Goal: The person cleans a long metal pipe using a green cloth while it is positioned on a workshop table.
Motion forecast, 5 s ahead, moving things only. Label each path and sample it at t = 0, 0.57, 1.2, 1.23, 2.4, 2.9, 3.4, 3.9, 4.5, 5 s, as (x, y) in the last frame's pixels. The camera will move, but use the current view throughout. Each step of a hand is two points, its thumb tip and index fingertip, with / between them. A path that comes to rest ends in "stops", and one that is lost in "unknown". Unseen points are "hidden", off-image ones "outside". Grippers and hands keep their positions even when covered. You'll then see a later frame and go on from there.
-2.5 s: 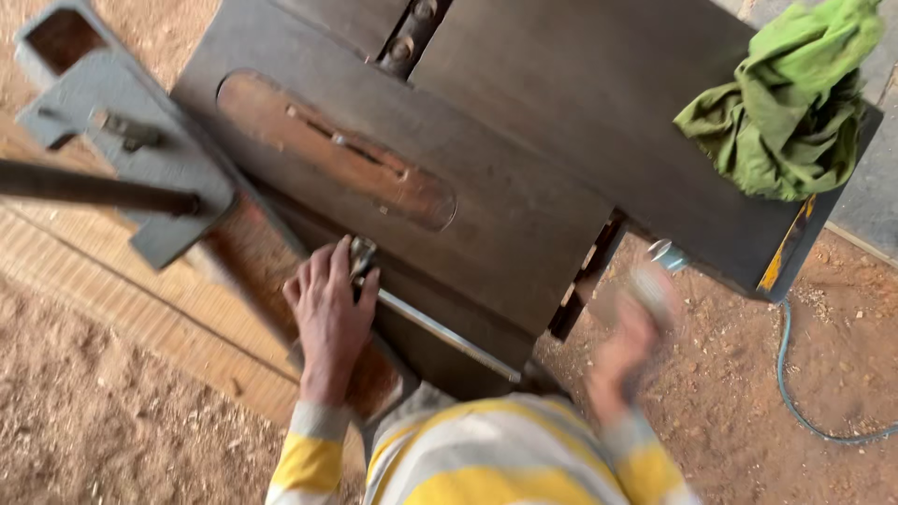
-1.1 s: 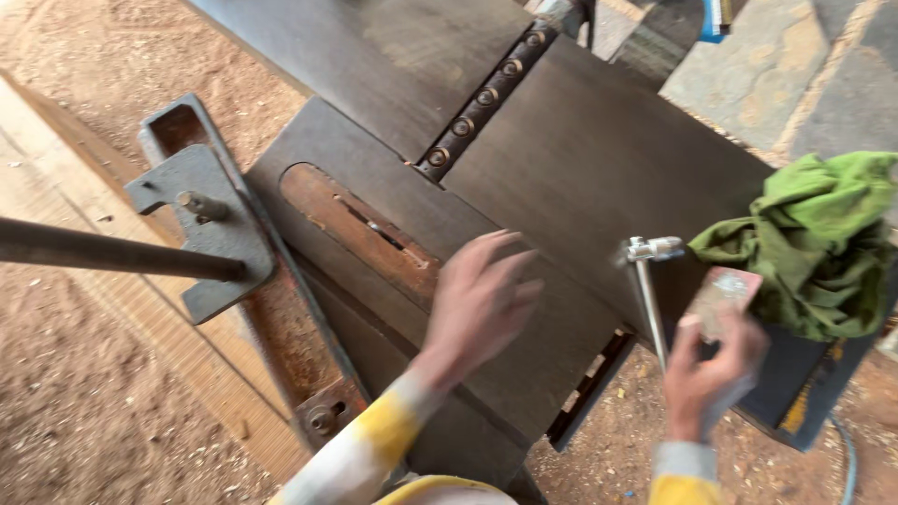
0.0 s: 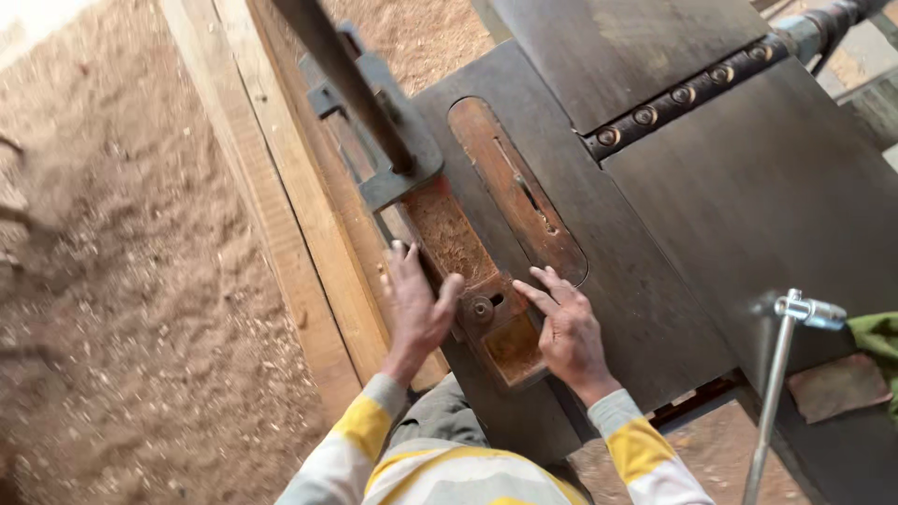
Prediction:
folded piece of sandpaper: (838, 387) (838, 387) (840, 418) (845, 415) outside outside (808, 179) outside outside (805, 1)
rusty metal fence with long pipe: (407, 171) (406, 169) (423, 182) (429, 183) (666, 51) (727, 38) (682, 46) (666, 49) (668, 62) (681, 46)
left hand: (454, 280)/(407, 247) (383, 123)/(372, 150) (406, 139)/(399, 164) (412, 137)/(405, 165) (712, 11)/(704, 36) outside/(786, 39) (645, 73)/outside (614, 90)/(637, 47) (617, 105)/(638, 51) (624, 78)/(646, 37)
right hand: (552, 313)/(520, 279) (809, 393)/(824, 392) (814, 422)/(855, 447) (822, 416)/(864, 441) (897, 142)/outside outside (765, 196)/(829, 130) outside outside outside

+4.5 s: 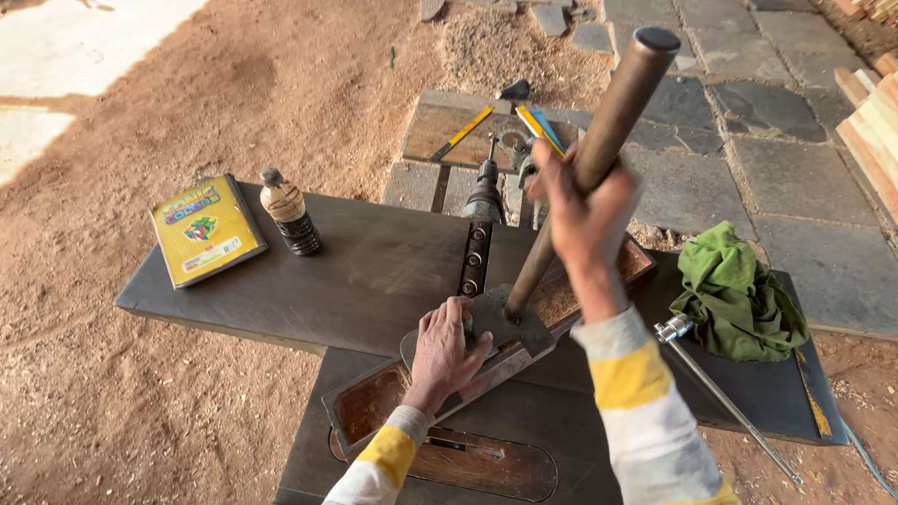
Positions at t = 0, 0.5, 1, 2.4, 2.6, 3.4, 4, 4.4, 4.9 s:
folded piece of sandpaper: (564, 166) (537, 249) (582, 217) (639, 100) (570, 240) (668, 122) (527, 293) (549, 277) (548, 240)
rusty metal fence with long pipe: (512, 311) (514, 305) (513, 301) (510, 296) (511, 293) (514, 284) (520, 288) (522, 299) (522, 299)
left hand: (488, 334)/(468, 300) (479, 320)/(469, 294) (479, 317)/(467, 288) (478, 313)/(465, 285) (477, 307)/(463, 275) (481, 305)/(469, 273) (508, 313)/(496, 266) (527, 304)/(511, 282) (528, 250)/(519, 238)
right hand: (542, 149)/(557, 163) (513, 234)/(518, 248) (552, 192)/(556, 206) (648, 99)/(692, 62) (533, 232)/(546, 233) (651, 137)/(663, 133) (509, 304)/(527, 267) (521, 284)/(567, 230) (547, 248)/(572, 219)

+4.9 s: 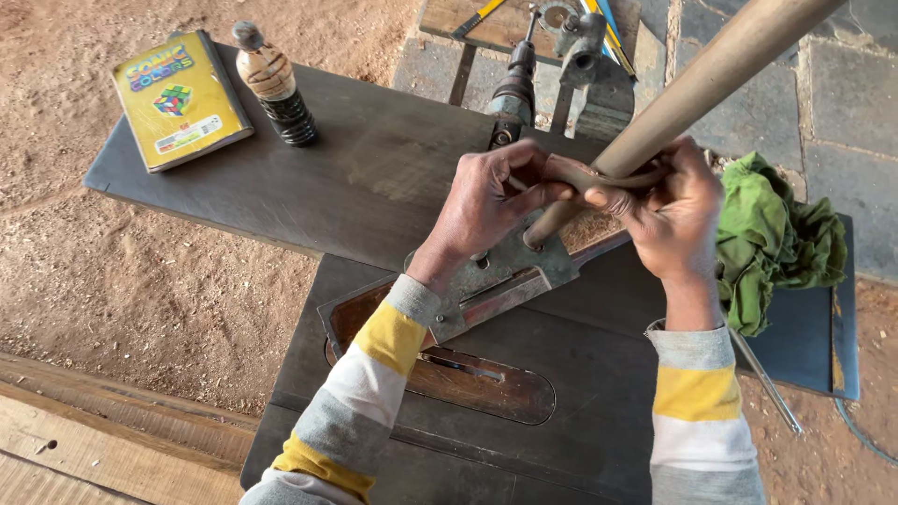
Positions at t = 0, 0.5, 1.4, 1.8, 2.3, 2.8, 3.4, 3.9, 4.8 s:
folded piece of sandpaper: (596, 177) (558, 231) (555, 216) (557, 227) (550, 217) (547, 209) (555, 202) (561, 212) outside
left hand: (566, 186)/(557, 169) (553, 226)/(542, 211) (537, 198)/(541, 195) (542, 215)/(532, 204) (532, 194)/(535, 187) (537, 185)/(536, 180) (546, 177)/(552, 171) (549, 194)/(551, 184) (558, 0)/outside
right hand: (592, 187)/(632, 151) (571, 223)/(594, 230) (554, 206)/(574, 211) (563, 211)/(583, 216) (555, 210)/(576, 213) (550, 202)/(584, 211) (554, 195)/(596, 204) (560, 210)/(597, 218) (633, 20)/(682, 46)

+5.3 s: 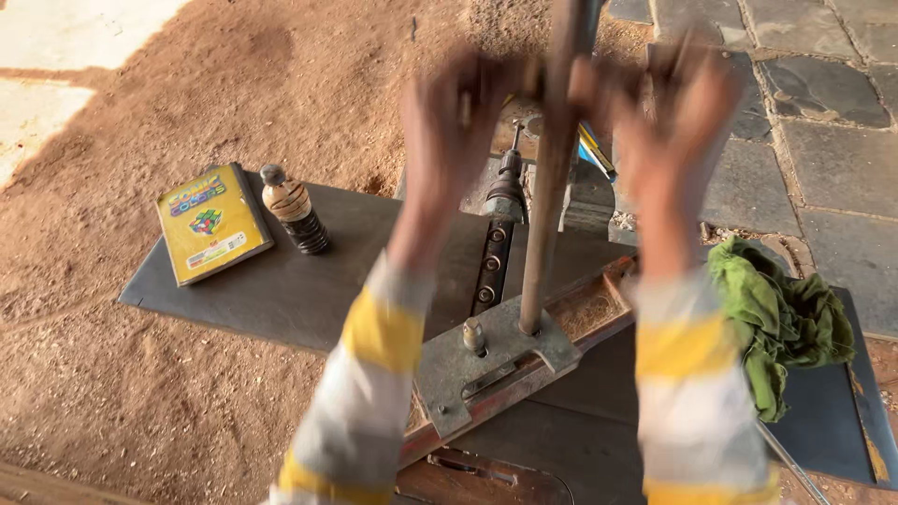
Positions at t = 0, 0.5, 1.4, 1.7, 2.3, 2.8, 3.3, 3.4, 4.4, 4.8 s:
folded piece of sandpaper: (547, 77) (537, 295) (545, 278) (501, 257) (493, 261) (503, 253) (529, 252) (530, 254) (504, 252) (476, 259)
rusty metal fence with long pipe: (529, 328) (529, 328) (529, 328) (529, 328) (529, 328) (529, 328) (529, 328) (529, 328) (529, 328) (485, 285)
left hand: (513, 92)/(514, 89) (517, 275)/(519, 269) (525, 250)/(532, 245) (531, 281)/(491, 236) (494, 272)/(490, 226) (519, 257)/(512, 232) (523, 267)/(518, 243) (523, 268)/(518, 245) (488, 259)/(495, 239) (467, 265)/(490, 248)
right hand: (590, 132)/(629, 147) (547, 289)/(569, 288) (532, 295)/(544, 302) (545, 287)/(544, 287) (493, 383)/(512, 368) (505, 406)/(545, 383) (608, 419)/(658, 419) (611, 420)/(661, 422) (489, 368)/(524, 377) (431, 320)/(455, 331)

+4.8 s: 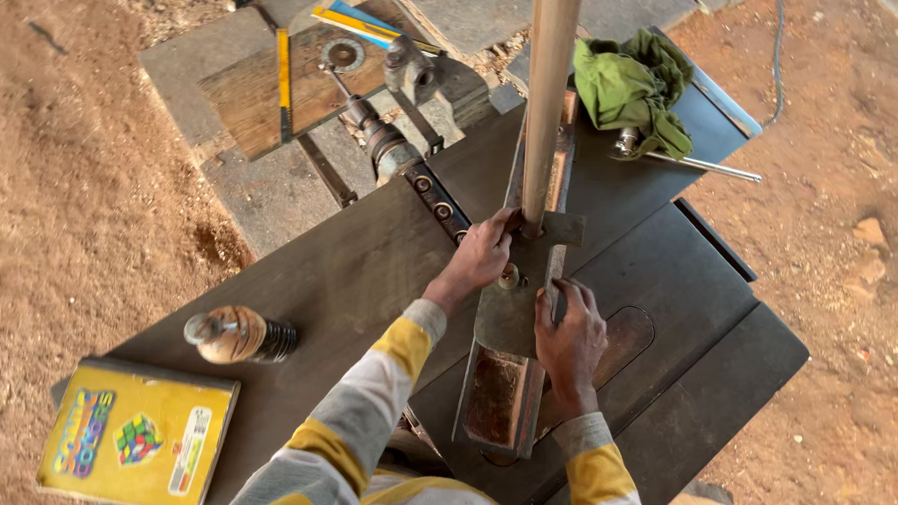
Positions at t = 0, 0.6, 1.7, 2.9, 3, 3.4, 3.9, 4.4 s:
folded piece of sandpaper: (514, 220) (535, 205) (612, 141) (641, 121) (570, 189) (746, 39) (770, 85) (641, 163)
rusty metal fence with long pipe: (530, 233) (535, 244) (530, 248) (540, 258) (538, 254) (541, 272) (548, 245) (544, 239)
left hand: (510, 231)/(517, 202) (522, 242)/(533, 187) (600, 178)/(631, 110) (624, 137)/(647, 85) (583, 179)/(604, 138) (673, 100)/(702, 48) (628, 106)/(661, 80) (606, 137)/(609, 153)
right hand: (545, 292)/(559, 283) (552, 290)/(552, 290) (551, 297)/(561, 293) (564, 305)/(572, 298) (563, 307)/(571, 301) (568, 309)/(575, 304) (578, 299)/(587, 290) (575, 297)/(586, 291)

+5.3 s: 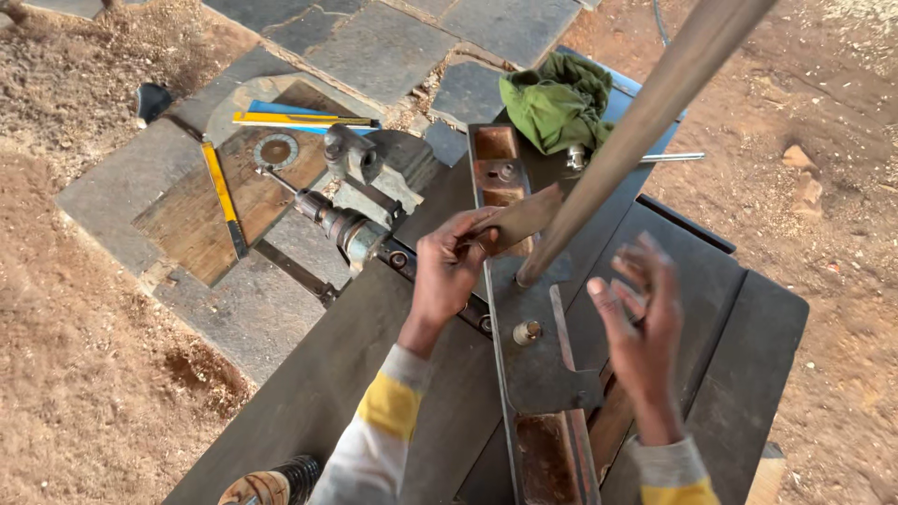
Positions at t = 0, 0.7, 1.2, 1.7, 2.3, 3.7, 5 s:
folded piece of sandpaper: (521, 219) (528, 268) (520, 214) (520, 236) (523, 263) (531, 257) (573, 253)
left hand: (491, 236)/(500, 213) (505, 271)/(504, 254) (514, 212)/(511, 202) (521, 222)/(520, 212) (510, 256)/(512, 244) (520, 252)/(522, 240) (553, 256)/(555, 248)
right hand: (591, 284)/(635, 241) (519, 276)/(544, 275) (526, 229)/(553, 219) (532, 234)/(553, 238) (523, 260)/(551, 273) (539, 259)/(578, 269) (574, 245)/(605, 256)

